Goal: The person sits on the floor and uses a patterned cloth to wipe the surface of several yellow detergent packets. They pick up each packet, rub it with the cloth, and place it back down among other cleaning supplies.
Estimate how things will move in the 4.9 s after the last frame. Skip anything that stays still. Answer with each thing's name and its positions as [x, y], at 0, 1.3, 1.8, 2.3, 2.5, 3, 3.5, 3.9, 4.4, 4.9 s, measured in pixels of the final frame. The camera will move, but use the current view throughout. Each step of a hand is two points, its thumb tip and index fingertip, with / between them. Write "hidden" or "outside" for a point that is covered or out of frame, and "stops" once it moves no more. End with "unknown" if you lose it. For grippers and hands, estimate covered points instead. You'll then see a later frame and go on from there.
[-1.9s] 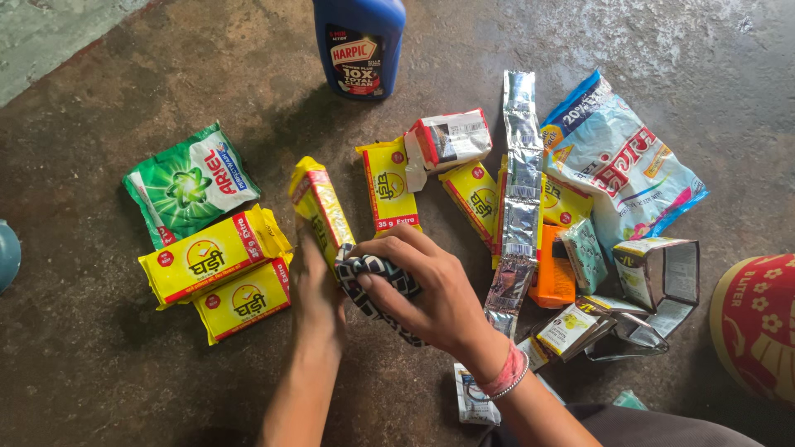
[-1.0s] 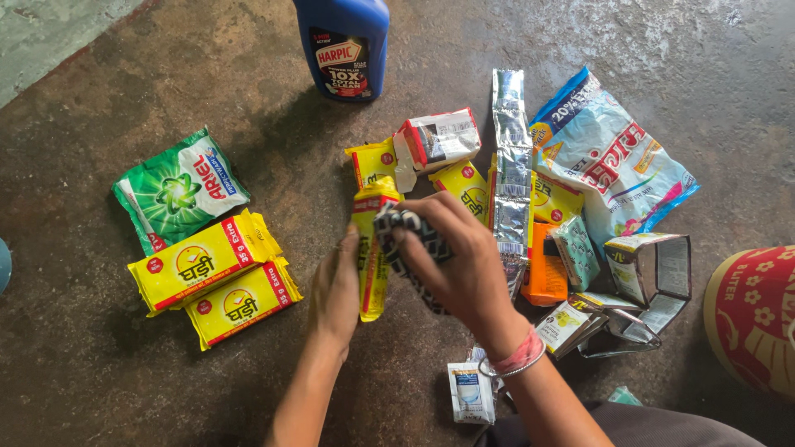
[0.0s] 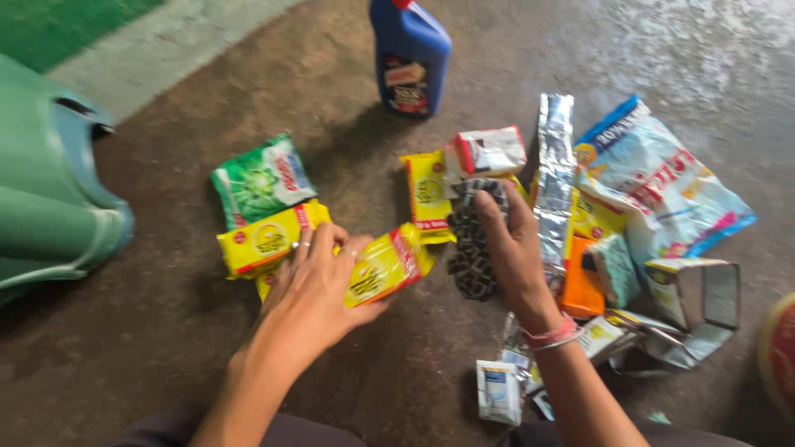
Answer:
black and white patterned cloth: [475, 242] [460, 259] [451, 262] [451, 266] [440, 270] [442, 269] [428, 263] [448, 289] [526, 290] [497, 265]
yellow detergent bar packet: [379, 268] [298, 277] stops
yellow detergent bar packet: [427, 195] [427, 195] [427, 195] [427, 195] [427, 195] [427, 195] [427, 195] [430, 227] [460, 265] [455, 253]
left hand: [378, 307]/[366, 242] [290, 248]/[222, 213] [282, 267]/[239, 212] [347, 311]/[319, 200] [346, 292]/[317, 189] [307, 308]/[296, 199] [340, 255]/[301, 193] [347, 239]/[329, 198] [422, 294]/[435, 252] [434, 284]/[447, 240]
right hand: [482, 197]/[471, 190] [450, 221]/[450, 219] [439, 226]/[441, 225] [439, 230]/[442, 229] [426, 240]/[430, 229] [428, 239]/[430, 229] [415, 265]/[428, 213] [438, 300]/[442, 260] [522, 240]/[517, 240] [501, 244]/[498, 228]

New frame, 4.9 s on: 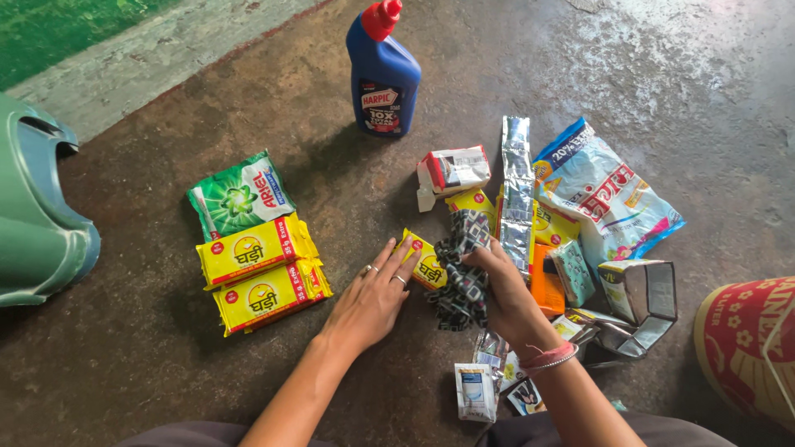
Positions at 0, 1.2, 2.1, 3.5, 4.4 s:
black and white patterned cloth: [463, 273] [414, 264] [441, 260] [456, 260] [442, 260]
yellow detergent bar packet: [424, 263] [425, 238] [422, 256] [424, 259] [415, 263]
left hand: [403, 294]/[415, 251] [401, 274]/[399, 230] [409, 286]/[403, 243] [409, 294]/[407, 245] [396, 283]/[418, 228]
right hand: [466, 254]/[463, 239] [426, 289]/[402, 259] [430, 262]/[433, 247] [439, 260]/[445, 245] [423, 270]/[429, 237]

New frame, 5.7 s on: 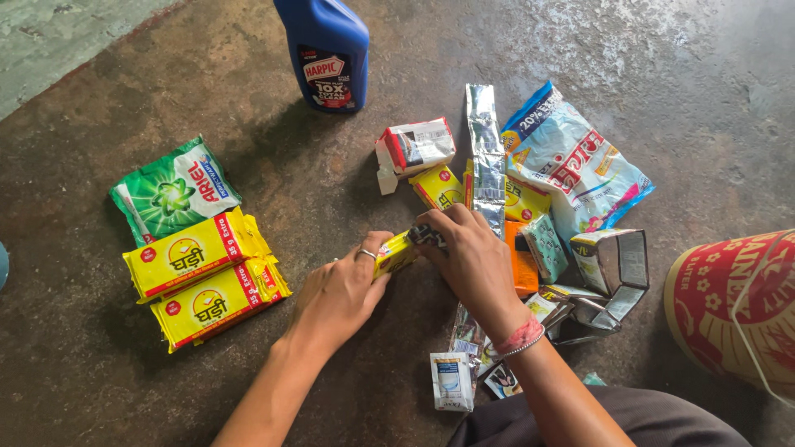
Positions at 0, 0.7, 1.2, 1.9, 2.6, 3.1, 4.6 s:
black and white patterned cloth: [426, 237] [419, 234] [414, 252] [413, 247] [408, 238] [370, 259] [432, 236]
yellow detergent bar packet: [399, 251] [392, 248] [346, 231] [320, 250] [347, 238] [343, 241] [353, 244]
left hand: [385, 276]/[382, 236] [391, 265]/[373, 232] [322, 224]/[329, 215] [242, 243]/[301, 217] [280, 230]/[334, 210] [275, 227]/[335, 210] [296, 228]/[345, 218]
right hand: [418, 249]/[422, 222] [422, 257]/[420, 206] [397, 253]/[410, 205] [389, 248]/[407, 197] [404, 242]/[405, 189] [387, 281]/[350, 249] [427, 239]/[418, 205]

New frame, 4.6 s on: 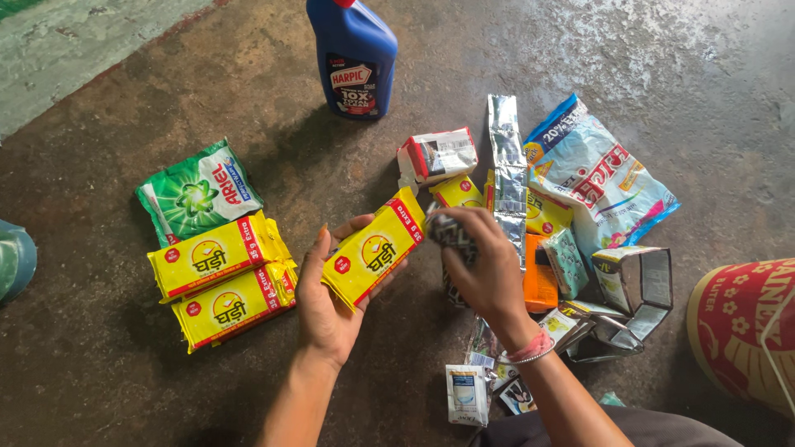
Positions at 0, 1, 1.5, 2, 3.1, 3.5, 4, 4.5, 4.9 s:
black and white patterned cloth: [453, 245] [363, 326] [424, 248] [364, 330] [378, 311] [379, 328] [439, 248] [360, 306] [452, 247]
yellow detergent bar packet: [375, 250] [372, 276] [379, 307] [369, 284] [352, 293] [349, 287] [355, 293] [342, 262] [392, 260]
left hand: [321, 231]/[368, 223] [325, 248]/[372, 250] [322, 248]/[404, 242] [299, 245]/[382, 232] [281, 239]/[367, 216] [267, 242]/[357, 205] [281, 236]/[371, 210] [300, 245]/[350, 239] [373, 246]/[363, 236]
right hand: [448, 247]/[441, 213] [354, 357]/[343, 304] [408, 259]/[416, 228] [362, 352]/[349, 317] [369, 328]/[353, 292] [380, 351]/[354, 323] [421, 251]/[427, 228] [342, 368]/[343, 268] [426, 245]/[433, 218]

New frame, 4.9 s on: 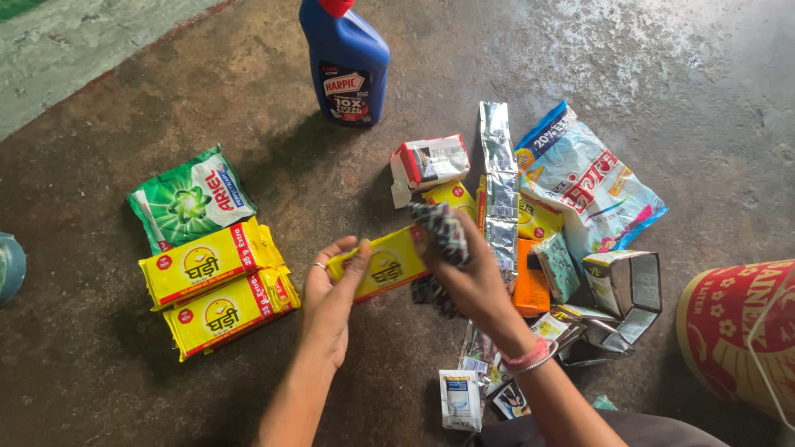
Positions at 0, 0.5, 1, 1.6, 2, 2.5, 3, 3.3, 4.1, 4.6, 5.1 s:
black and white patterned cloth: [441, 251] [461, 241] [399, 271] [382, 302] [407, 278] [494, 239] [465, 272] [474, 260] [466, 257] [463, 264] [450, 263]
yellow detergent bar packet: [381, 264] [404, 276] [384, 254] [390, 247] [399, 254] [393, 252] [403, 274] [409, 285] [403, 284] [411, 275] [401, 255]
left hand: [363, 251]/[353, 241] [412, 287]/[419, 261] [404, 274]/[397, 237] [395, 272]/[387, 224] [403, 279]/[401, 229] [394, 277]/[396, 240] [398, 295]/[411, 292] [398, 299]/[414, 294] [395, 288]/[411, 288] [396, 273]/[401, 232] [433, 284]/[394, 228]
right hand: [415, 249]/[422, 222] [436, 236]/[446, 224] [383, 296]/[398, 240] [370, 326]/[369, 285] [398, 290]/[404, 254] [541, 193]/[490, 191] [462, 226]/[450, 230] [467, 223]/[453, 229] [460, 230]/[441, 223] [469, 216]/[451, 225] [452, 227]/[442, 219]

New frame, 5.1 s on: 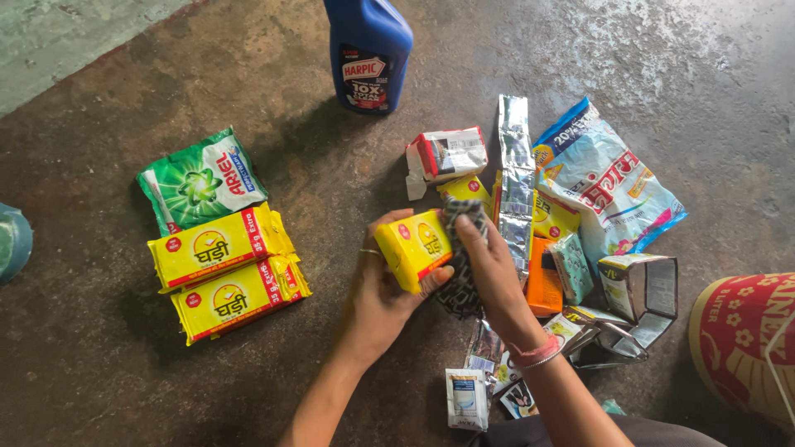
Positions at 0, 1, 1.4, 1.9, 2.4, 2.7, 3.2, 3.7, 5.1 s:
black and white patterned cloth: [462, 258] [407, 275] [429, 254] [407, 271] [427, 257] [390, 270] [420, 266] [445, 250] [404, 254]
yellow detergent bar packet: [415, 247] [376, 242] [404, 272] [373, 240] [361, 238] [383, 235] [393, 227] [411, 281] [376, 254]
left hand: [446, 279]/[409, 219] [385, 272]/[377, 211] [417, 285]/[407, 245] [399, 275]/[376, 215] [385, 253]/[351, 202] [389, 270]/[376, 215] [409, 282]/[408, 225] [433, 296]/[414, 240] [358, 236]/[392, 257]
right hand: [467, 221]/[456, 213] [404, 301]/[390, 262] [419, 267]/[418, 232] [401, 297]/[389, 255] [411, 276]/[413, 230] [386, 290]/[381, 233] [406, 272]/[419, 234] [437, 236]/[460, 206] [384, 289]/[432, 200]

